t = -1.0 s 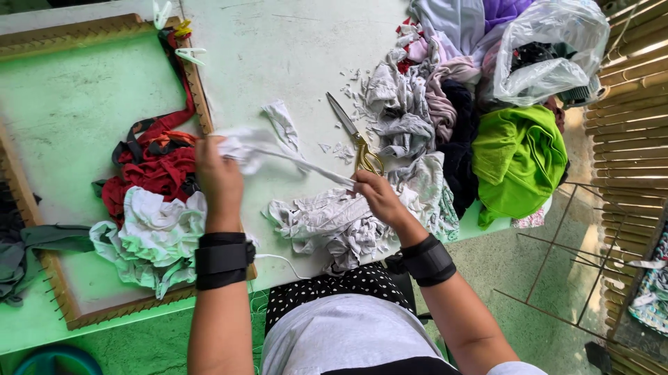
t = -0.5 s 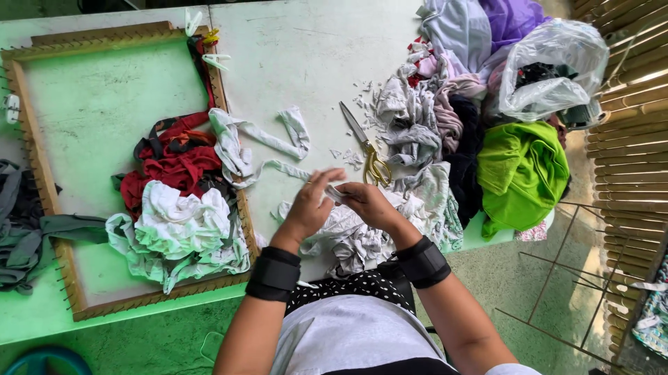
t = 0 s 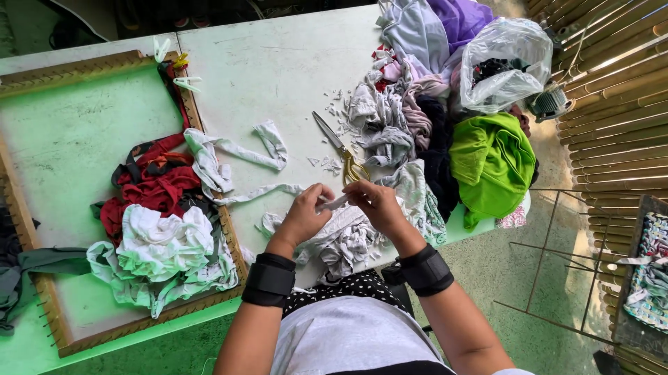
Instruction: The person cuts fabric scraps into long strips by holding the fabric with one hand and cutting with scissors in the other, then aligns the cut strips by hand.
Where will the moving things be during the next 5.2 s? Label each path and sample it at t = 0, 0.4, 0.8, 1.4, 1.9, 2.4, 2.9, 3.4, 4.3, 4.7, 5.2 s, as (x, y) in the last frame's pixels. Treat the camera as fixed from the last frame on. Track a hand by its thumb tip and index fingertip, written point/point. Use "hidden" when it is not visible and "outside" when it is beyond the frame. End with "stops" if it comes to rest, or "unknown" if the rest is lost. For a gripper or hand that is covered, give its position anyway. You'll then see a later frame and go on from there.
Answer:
long white fabric strip: (211, 170) (211, 166) (209, 164) (207, 166) (211, 163) (208, 165) (204, 166) (206, 167) (206, 167) (201, 163) (197, 165)
pale grey-white fabric strip: (319, 222) (319, 222) (319, 222) (346, 209) (326, 220) (316, 212) (297, 221) (309, 224) (304, 218) (306, 216) (316, 219)
left hand: (327, 206)/(326, 201) (345, 194)/(353, 197) (312, 193)/(315, 199) (307, 205)/(306, 208) (335, 196)/(330, 197) (288, 196)/(292, 196) (283, 198)/(286, 199) (299, 214)/(292, 188) (305, 199)/(304, 192) (303, 196)/(302, 196) (313, 205)/(312, 203)
right hand: (351, 199)/(348, 192) (354, 196)/(353, 192) (395, 186)/(394, 181) (370, 190)/(374, 191) (334, 198)/(341, 179) (361, 192)/(358, 183) (295, 208)/(293, 199) (314, 194)/(314, 197) (310, 195)/(308, 196) (312, 196)/(310, 191) (319, 190)/(320, 193)

